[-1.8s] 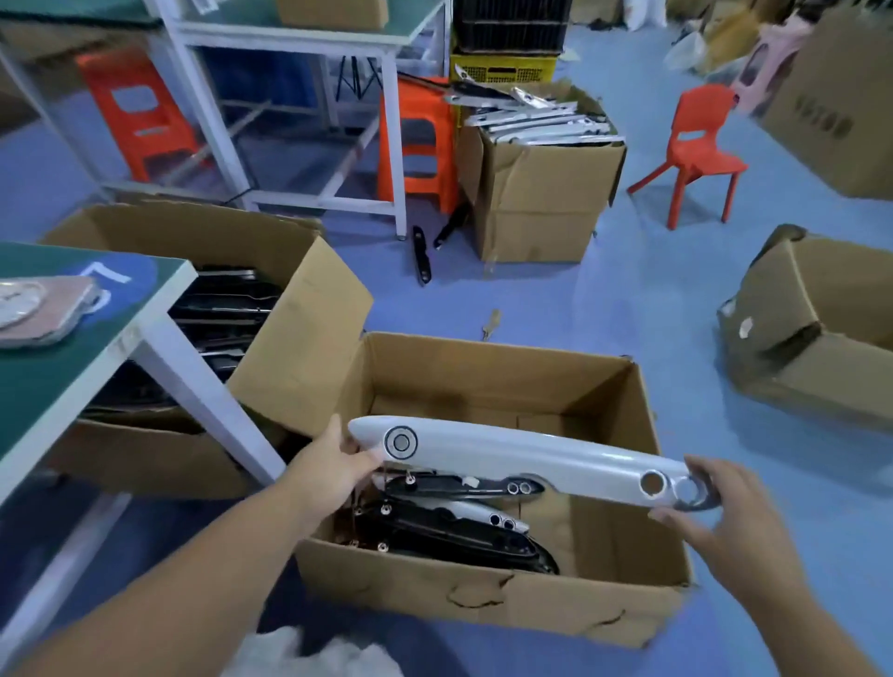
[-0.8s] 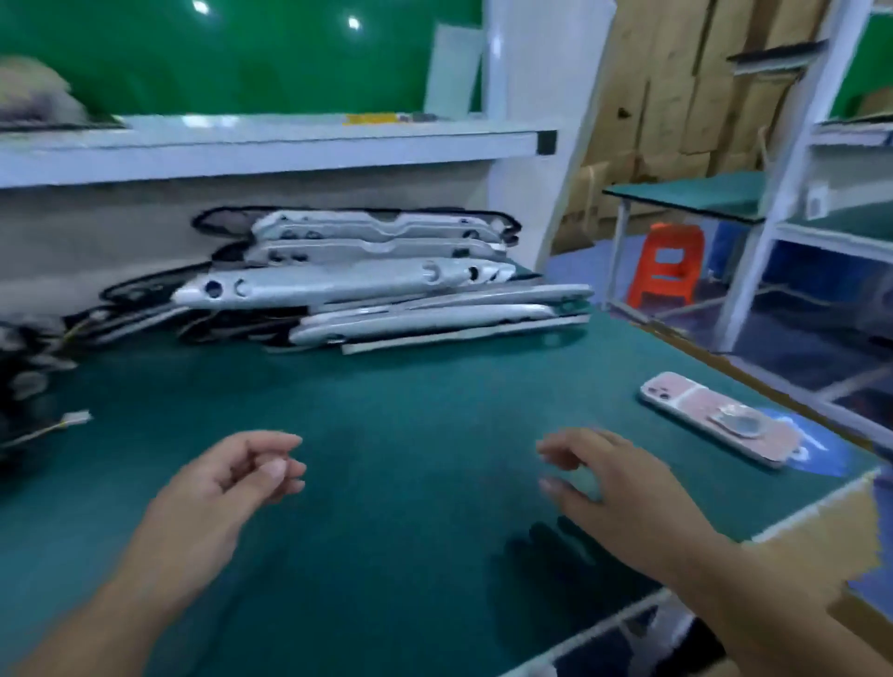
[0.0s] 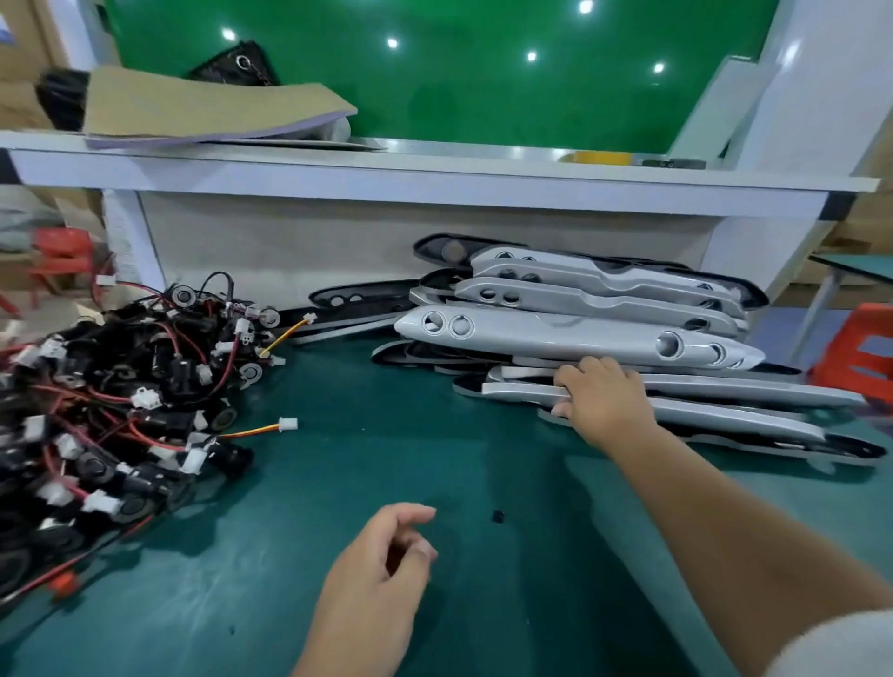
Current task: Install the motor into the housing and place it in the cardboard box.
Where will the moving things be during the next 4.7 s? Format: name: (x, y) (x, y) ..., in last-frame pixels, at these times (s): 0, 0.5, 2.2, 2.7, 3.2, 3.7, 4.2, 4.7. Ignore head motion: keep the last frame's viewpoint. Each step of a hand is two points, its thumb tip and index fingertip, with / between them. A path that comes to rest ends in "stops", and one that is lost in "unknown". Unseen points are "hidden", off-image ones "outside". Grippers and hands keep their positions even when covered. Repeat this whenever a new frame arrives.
long silver housing: (645, 410) (551, 464) (545, 546) (572, 482) (600, 467) (600, 479) (581, 507) (571, 510)
black motor with red wires: hidden hidden (8, 540) (29, 503) (70, 429) (226, 485) (369, 503) hidden
left hand: (422, 546)/(440, 523) (434, 508)/(400, 464) (31, 572)/(50, 529) unknown
right hand: (553, 397)/(561, 378) (486, 464)/(441, 417) (615, 639)/(606, 522) (639, 588)/(647, 502) (650, 562)/(673, 497) (644, 560)/(673, 485) (624, 578)/(658, 493) (626, 591)/(646, 497)

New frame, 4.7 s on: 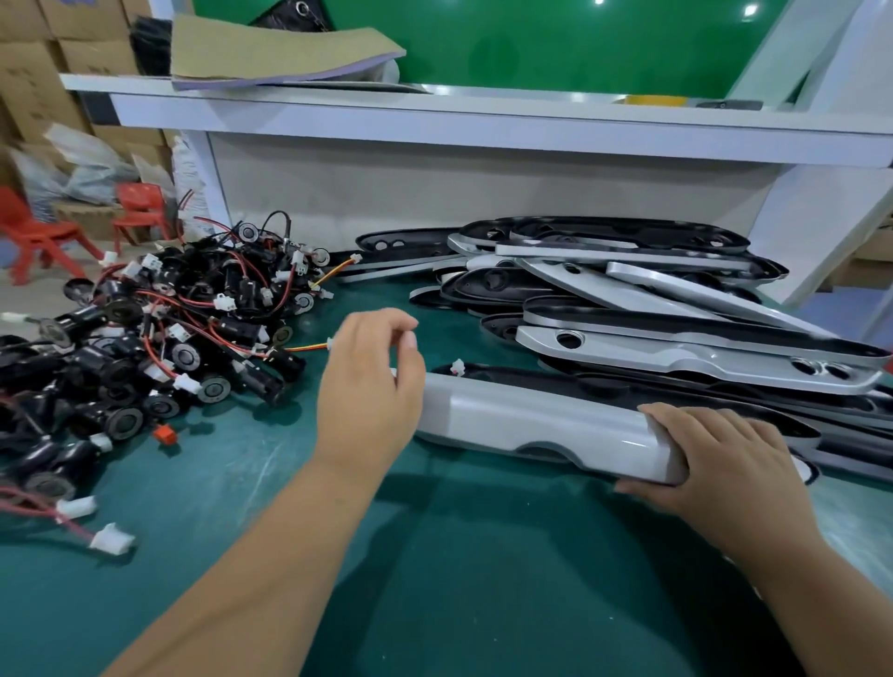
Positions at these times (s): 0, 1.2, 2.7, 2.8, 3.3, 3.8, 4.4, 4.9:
long silver housing: (579, 429) (581, 421) (564, 418) (562, 418) (556, 416) (576, 427) stops
black motor with red wires: hidden (401, 353) (426, 373) (424, 373) (418, 369) (424, 382) (427, 388) (429, 387)
left hand: (404, 334)/(410, 321) (409, 382)/(395, 331) (397, 358)/(390, 320) (399, 358)/(392, 318) (406, 349)/(378, 318) (412, 361)/(387, 341) (418, 374)/(394, 349) (415, 376)/(392, 353)
right hand: (617, 486)/(649, 417) (621, 488)/(649, 427) (395, 396)/(431, 355) (403, 392)/(424, 349) (409, 388)/(442, 359) (407, 391)/(453, 369) (427, 386)/(453, 370) (405, 398)/(457, 384)

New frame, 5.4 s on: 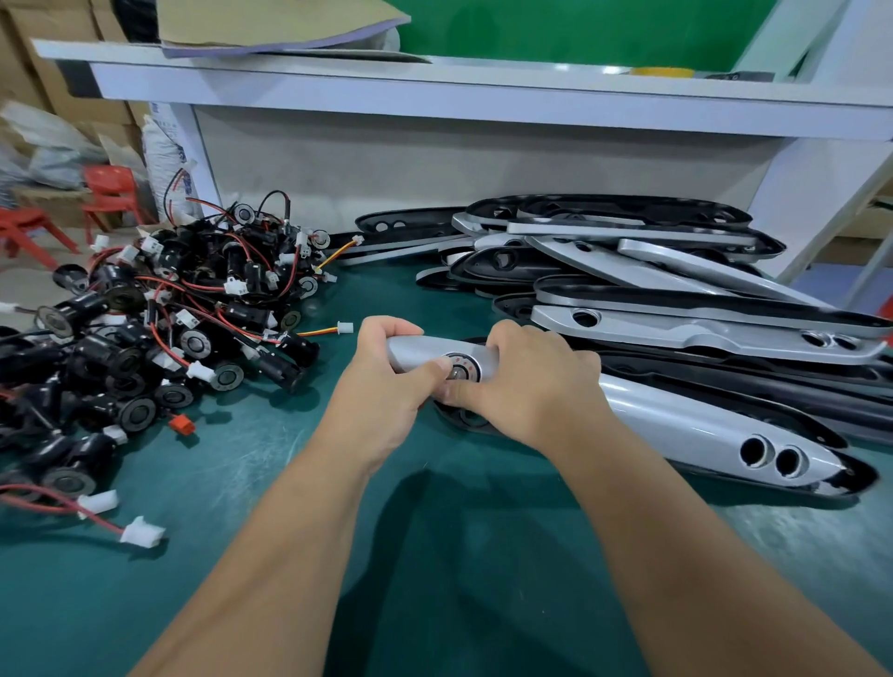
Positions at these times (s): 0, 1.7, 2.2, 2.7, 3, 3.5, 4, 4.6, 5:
long silver housing: (614, 406) (570, 365) outside outside hidden hidden hidden hidden hidden
black motor with red wires: (459, 371) (393, 328) (723, 612) outside outside hidden hidden hidden hidden
long silver housing: hidden hidden (603, 385) (603, 385) (603, 385) (603, 385) (603, 385) (570, 420) (532, 407)
long silver housing: (677, 470) (677, 470) (677, 470) (677, 470) (677, 470) (677, 470) (677, 470) (629, 450) (563, 430)
left hand: (451, 356)/(424, 334) (403, 335)/(356, 274) unknown
right hand: (428, 380)/(490, 360) (717, 444)/(760, 398) unknown

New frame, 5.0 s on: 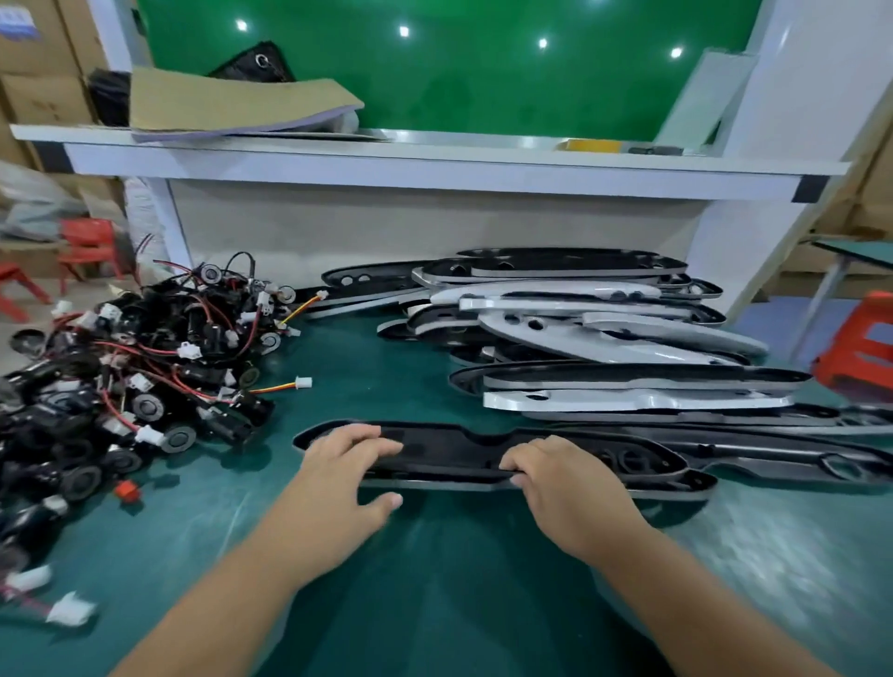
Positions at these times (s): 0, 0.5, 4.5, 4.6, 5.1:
long silver housing: (495, 451) (483, 415) (631, 526) (630, 527) (637, 489)
black motor with red wires: hidden hidden (267, 619) (287, 567) (445, 446)
long silver housing: (495, 482) (634, 544) stops
left hand: (402, 485)/(407, 440) (386, 434)/(322, 357) (212, 602)/(241, 530) (260, 549)/(296, 491) (464, 433)/(469, 410)
right hand: (512, 460)/(494, 451) (506, 414)/(506, 424) (645, 646)/(625, 476) (650, 635)/(618, 490) (676, 598)/(645, 453)

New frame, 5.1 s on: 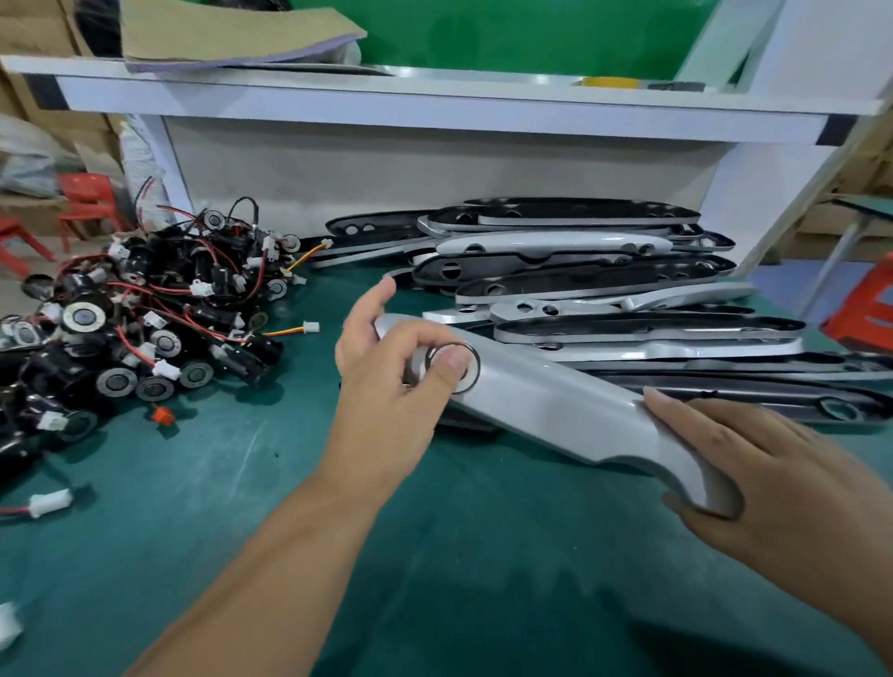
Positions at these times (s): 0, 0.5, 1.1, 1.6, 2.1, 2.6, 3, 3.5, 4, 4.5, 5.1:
long silver housing: (635, 433) (612, 469) (597, 460) (607, 465) (611, 466) (608, 461) (812, 408) hidden outside hidden hidden
black motor with red wires: (451, 367) (445, 385) (449, 394) (445, 404) (439, 403) (436, 395) (559, 289) hidden outside hidden hidden
long silver housing: (474, 423) (474, 423) (474, 423) (474, 423) (474, 423) (474, 423) (474, 423) (474, 423) (474, 423) (474, 423) (502, 411)
left hand: (469, 356)/(475, 331) (430, 363)/(413, 319) (441, 381)/(421, 337) (440, 382)/(412, 357) (410, 367)/(412, 352) (452, 396)/(404, 340) unknown
right hand: (667, 513)/(646, 380) (541, 451)/(544, 397) (439, 413)/(464, 360) (422, 417)/(477, 410) (454, 462)/(474, 380) (656, 556)/(678, 478) outside unknown

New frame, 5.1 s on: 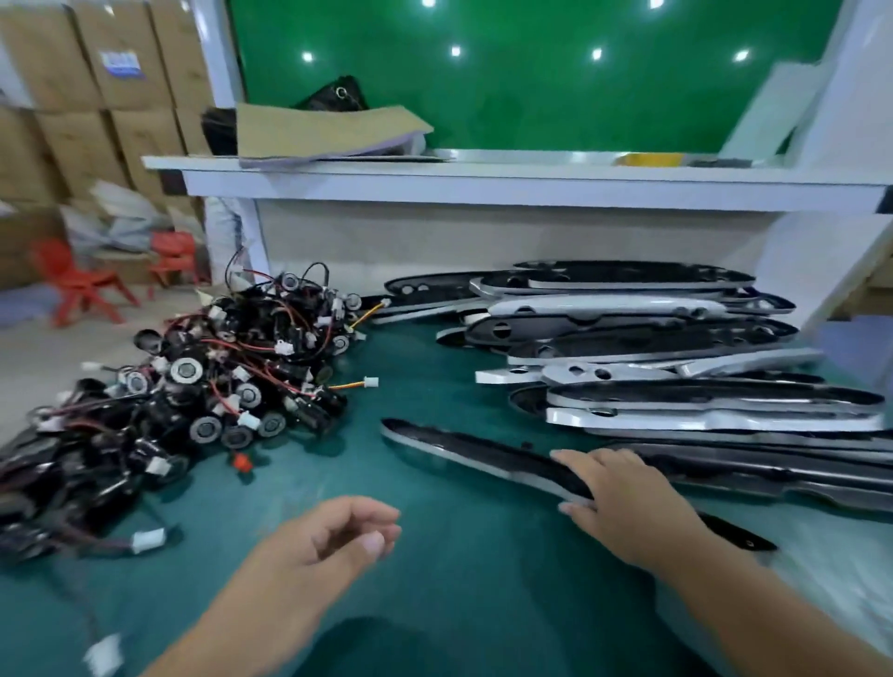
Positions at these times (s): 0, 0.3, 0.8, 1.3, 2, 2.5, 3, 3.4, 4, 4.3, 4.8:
long silver housing: (565, 479) (569, 294) (585, 542) (574, 545) (653, 493) (664, 493) (643, 485) (656, 480) (670, 497) (644, 488) (655, 487)
black motor with red wires: (308, 415) (308, 415) (308, 415) (308, 415) (315, 413) (345, 502) (465, 450) (495, 423) (516, 440) (505, 433) (516, 443)
left hand: (371, 544)/(398, 529) (512, 558)/(501, 491) (457, 575)/(467, 477) (425, 553)/(439, 478) (342, 404)/(319, 408) (340, 496)/(374, 482) (505, 459)/(477, 394) (521, 404)/(462, 368) (497, 410)/(490, 411) (489, 403)/(482, 406) (508, 437)/(486, 416)
right hand: (554, 490)/(551, 431) (551, 409)/(548, 366) (644, 639)/(570, 568) (590, 612)/(591, 526) (641, 538)/(668, 479) (647, 526)/(675, 470) (643, 514)/(667, 462) (657, 515)/(677, 468) (499, 460)/(534, 427) (492, 449)/(504, 408) (502, 462)/(515, 416)

